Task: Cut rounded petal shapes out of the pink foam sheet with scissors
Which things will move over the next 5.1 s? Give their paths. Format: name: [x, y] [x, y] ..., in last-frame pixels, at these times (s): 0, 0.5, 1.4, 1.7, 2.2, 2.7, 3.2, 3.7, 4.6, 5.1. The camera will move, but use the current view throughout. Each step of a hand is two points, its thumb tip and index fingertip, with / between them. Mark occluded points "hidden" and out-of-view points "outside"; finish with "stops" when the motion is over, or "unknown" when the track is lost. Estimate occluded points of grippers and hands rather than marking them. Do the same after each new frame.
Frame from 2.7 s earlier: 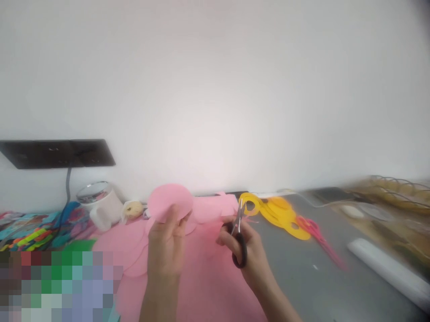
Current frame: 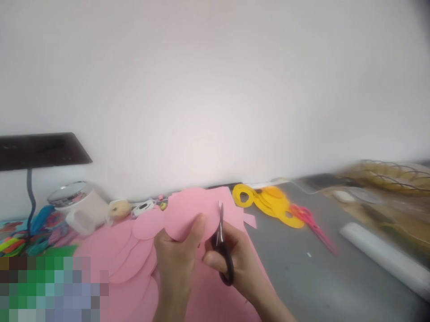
left hand: [203, 213]/[197, 229] [202, 212]/[194, 236] [201, 212]/[196, 229] [202, 213]/[195, 229] [201, 214]/[193, 234] [198, 214]/[187, 236] [205, 221]/[188, 240] [200, 216]/[186, 240] [202, 217]/[188, 238] [201, 216]/[193, 234]
right hand: [198, 263]/[213, 252] [198, 263]/[210, 254] [195, 266]/[211, 250] [197, 268]/[214, 251] [195, 262]/[208, 252] [199, 268]/[209, 248] [199, 264]/[213, 252] [199, 266]/[213, 252] [199, 263]/[212, 252] [206, 241]/[211, 239]

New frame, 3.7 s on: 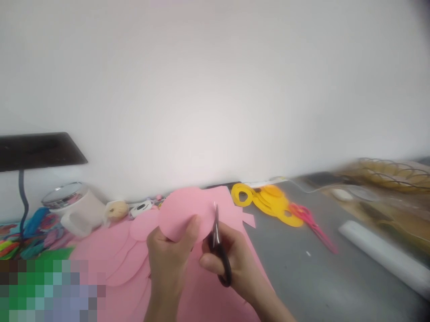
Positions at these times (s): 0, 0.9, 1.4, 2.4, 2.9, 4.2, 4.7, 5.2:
black-handled scissors: [217, 243] [217, 243] [224, 236] [220, 241] [220, 240] [238, 225] [265, 227] [267, 228]
round pink foam petal: [187, 214] [187, 214] [185, 214] [189, 213] [189, 214] [115, 240] [105, 253] [105, 253]
pink foam sheet with cutouts: [230, 220] [230, 220] [230, 220] [230, 220] [230, 220] [230, 220] [230, 220] [217, 232]
left hand: [198, 216]/[183, 241] [199, 218]/[185, 239] [198, 216]/[190, 235] [202, 222]/[185, 244] [198, 217]/[185, 245] [129, 224]/[132, 223] [228, 245]/[220, 210] [215, 238]/[218, 218]
right hand: [195, 268]/[211, 253] [195, 265]/[209, 254] [203, 241]/[208, 240] [194, 255]/[209, 250] [198, 252]/[208, 251] [223, 217]/[225, 214] [248, 212]/[253, 209] [250, 212]/[253, 212]

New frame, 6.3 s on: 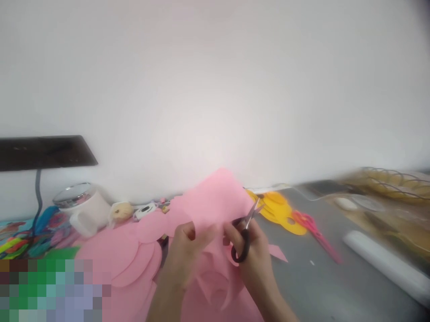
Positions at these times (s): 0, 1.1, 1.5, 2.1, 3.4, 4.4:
black-handled scissors: [245, 230] [227, 243] [228, 241] [230, 238] [233, 234] [235, 233]
left hand: [219, 226]/[208, 240] [212, 223]/[201, 240] [216, 225]/[205, 236] [219, 231]/[204, 246] [224, 231]/[211, 256] [221, 226]/[213, 256]
right hand: [225, 222]/[229, 228] [216, 248]/[217, 249] [212, 245]/[219, 247] [215, 241]/[221, 244] [222, 243]/[226, 240] [220, 237]/[226, 237]

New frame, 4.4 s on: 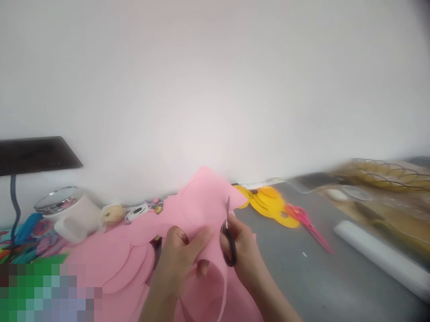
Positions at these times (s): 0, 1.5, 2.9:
black-handled scissors: [227, 232] [228, 230] [240, 224]
pink foam sheet with cutouts: [205, 207] [205, 208] [224, 192]
left hand: [213, 226]/[205, 256] [210, 231]/[190, 258] [246, 279]/[242, 270]
right hand: [212, 237]/[218, 236] [208, 234]/[219, 236] [224, 224]/[229, 232]

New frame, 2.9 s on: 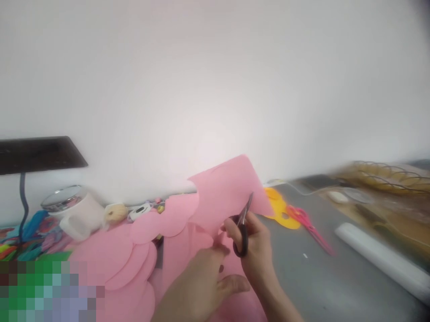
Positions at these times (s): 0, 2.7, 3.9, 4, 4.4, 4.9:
black-handled scissors: [241, 224] [224, 235] [225, 233] stops
pink foam sheet with cutouts: [225, 192] [197, 207] [202, 203] [203, 202] [201, 202] [199, 204]
left hand: [246, 278]/[242, 269] [201, 229]/[191, 228] unknown
right hand: [225, 224]/[230, 232] [209, 234]/[218, 248] [204, 236]/[216, 248] [204, 235]/[223, 249] stops

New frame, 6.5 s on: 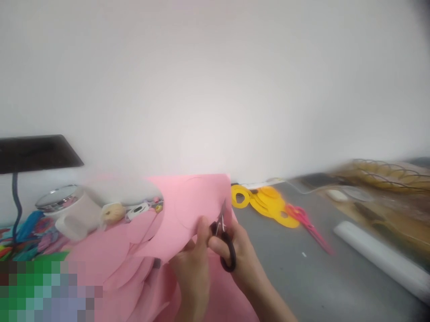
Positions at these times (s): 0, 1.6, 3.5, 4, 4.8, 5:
black-handled scissors: [222, 234] [222, 233] [219, 238] stops
pink foam sheet with cutouts: [188, 206] [190, 206] [183, 213] stops
left hand: [200, 218]/[192, 220] [203, 217]/[194, 222] [162, 233]/[180, 233] [203, 217]/[192, 227] [205, 220]/[188, 222] [204, 223]/[190, 222]
right hand: [201, 242]/[215, 236] [205, 237]/[214, 229] [200, 242]/[211, 235] [192, 254]/[213, 240] stops

